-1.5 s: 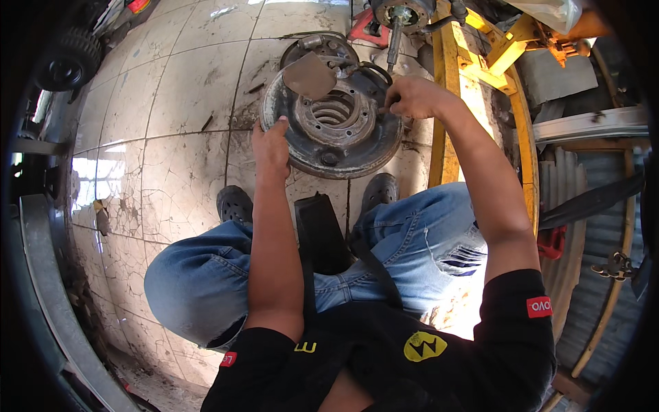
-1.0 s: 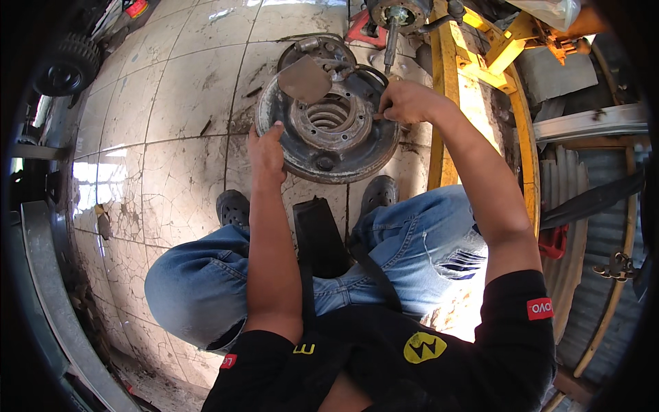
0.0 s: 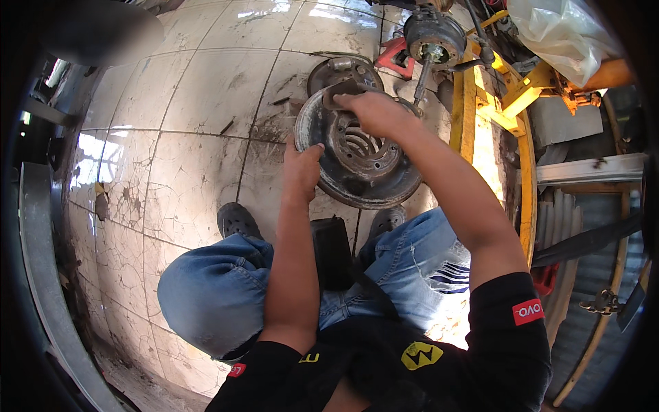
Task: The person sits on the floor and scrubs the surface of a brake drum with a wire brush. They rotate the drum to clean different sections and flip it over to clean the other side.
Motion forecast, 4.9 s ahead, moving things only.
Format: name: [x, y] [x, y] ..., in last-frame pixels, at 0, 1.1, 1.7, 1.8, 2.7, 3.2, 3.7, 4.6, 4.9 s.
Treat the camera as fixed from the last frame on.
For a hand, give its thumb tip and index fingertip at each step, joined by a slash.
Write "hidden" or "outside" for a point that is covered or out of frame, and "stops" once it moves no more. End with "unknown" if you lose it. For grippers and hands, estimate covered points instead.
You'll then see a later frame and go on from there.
right hand: [364, 115]/[338, 95] [364, 133]/[336, 100] [362, 130]/[335, 98] [362, 133]/[335, 101] [363, 126]/[345, 99] [360, 126]/[336, 100] [365, 113]/[352, 88] [353, 119]/[342, 95] [353, 118]/[345, 95]

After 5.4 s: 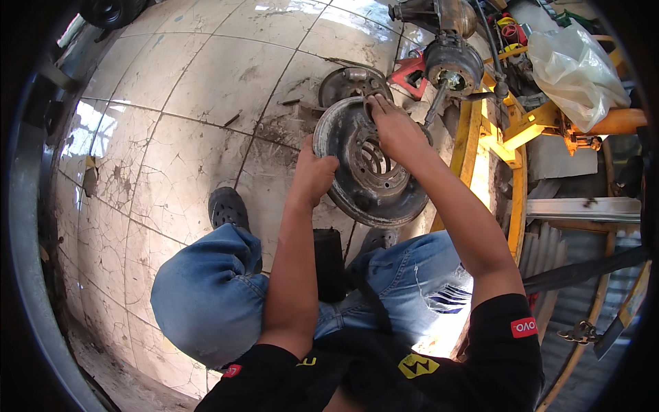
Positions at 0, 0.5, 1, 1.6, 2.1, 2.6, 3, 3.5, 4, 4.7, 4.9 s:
brown piece of sandpaper: [375, 107] [373, 118] [369, 122] [376, 110] [366, 114] [357, 120] [373, 116] [367, 116] [352, 121] [369, 117] [361, 119]
left hand: [333, 159]/[327, 136] [333, 160]/[327, 135] [331, 159]/[325, 136] [333, 159]/[327, 137] [333, 159]/[332, 137] [333, 164]/[332, 143] stops
right hand: [380, 127]/[372, 101] [373, 139]/[364, 115] [376, 142]/[361, 114] [386, 130]/[369, 102] [375, 145]/[358, 114] [368, 143]/[355, 109] [368, 137]/[360, 110] [363, 138]/[357, 111] [358, 140]/[355, 113] [365, 135]/[364, 110] [362, 138]/[354, 112]

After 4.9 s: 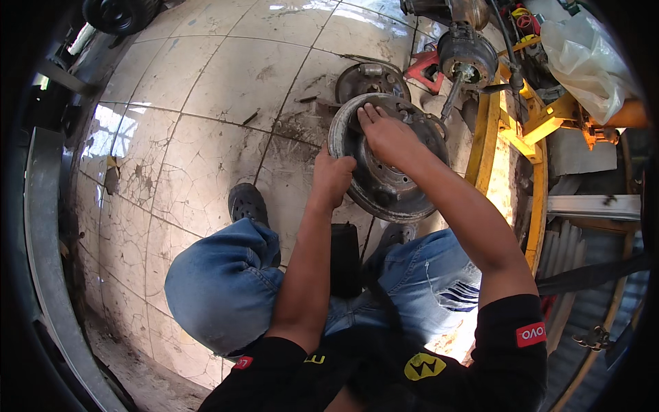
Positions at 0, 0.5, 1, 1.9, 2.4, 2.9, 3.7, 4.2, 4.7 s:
brown piece of sandpaper: [374, 113] [381, 110] [382, 111] [375, 111] [372, 113] [379, 110] [383, 112] stops

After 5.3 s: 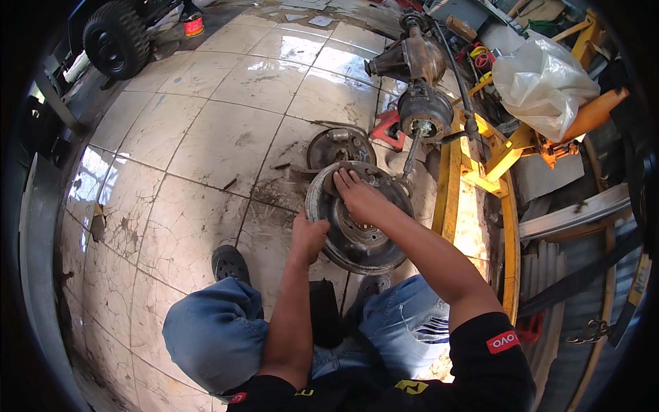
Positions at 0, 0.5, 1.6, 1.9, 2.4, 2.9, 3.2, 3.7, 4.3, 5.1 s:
brown piece of sandpaper: [343, 180] [345, 186] [349, 188] [353, 190] [348, 176] [359, 179] [364, 180] [355, 184] [353, 183] [331, 177]
right hand: [353, 204]/[338, 175] [362, 203]/[344, 178] [367, 207]/[345, 180] [366, 211]/[349, 185] [370, 192]/[351, 170] [361, 193]/[354, 177] [347, 198]/[351, 174] [342, 197]/[347, 177] [339, 198]/[348, 175] [324, 199]/[320, 176]

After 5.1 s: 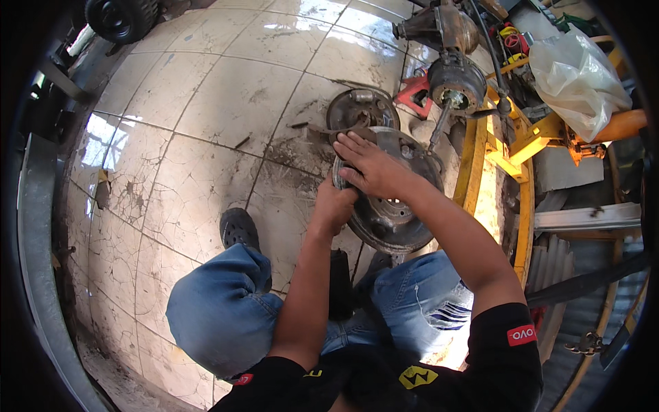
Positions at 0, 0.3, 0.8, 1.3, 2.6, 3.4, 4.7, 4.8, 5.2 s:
brown piece of sandpaper: [356, 139] [351, 135] [375, 126] [341, 140] [386, 125] [381, 126] [374, 121] [343, 136] [343, 135]
left hand: [353, 193]/[353, 172] [353, 192]/[353, 173] [357, 192]/[357, 174] [355, 192]/[355, 174] [359, 190]/[360, 172] [365, 190]/[374, 189] [351, 186]/[361, 186] stops
right hand: [347, 163]/[344, 138] [344, 158]/[343, 139] [358, 128]/[358, 136] [343, 141]/[343, 143] [383, 127]/[381, 121] [379, 136]/[378, 123] [369, 136]/[366, 122] [356, 147]/[351, 129] [348, 154]/[344, 132]

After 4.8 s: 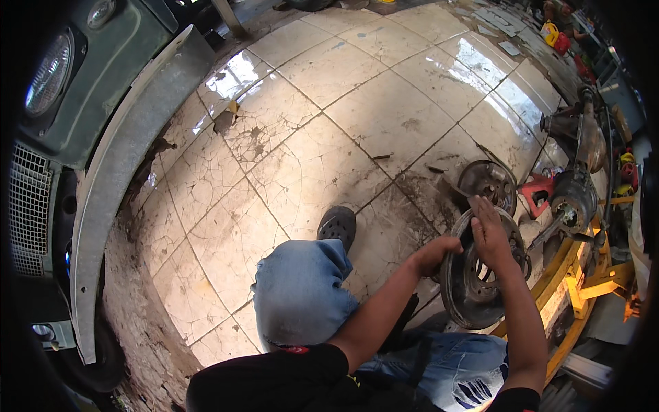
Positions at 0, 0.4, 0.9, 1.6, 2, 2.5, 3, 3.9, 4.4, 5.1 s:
brown piece of sandpaper: [476, 202] [477, 202] [494, 203] [482, 201] [481, 200] [489, 200] [459, 208] [471, 203] [500, 204] [501, 205]
right hand: [482, 217]/[484, 200] [474, 220]/[478, 199] [489, 208]/[488, 201] [482, 204]/[477, 199] [483, 204]/[477, 199] [481, 208]/[479, 203] [464, 217]/[460, 210] [485, 206]/[474, 204] [498, 204]/[488, 207] [494, 209]/[488, 202]

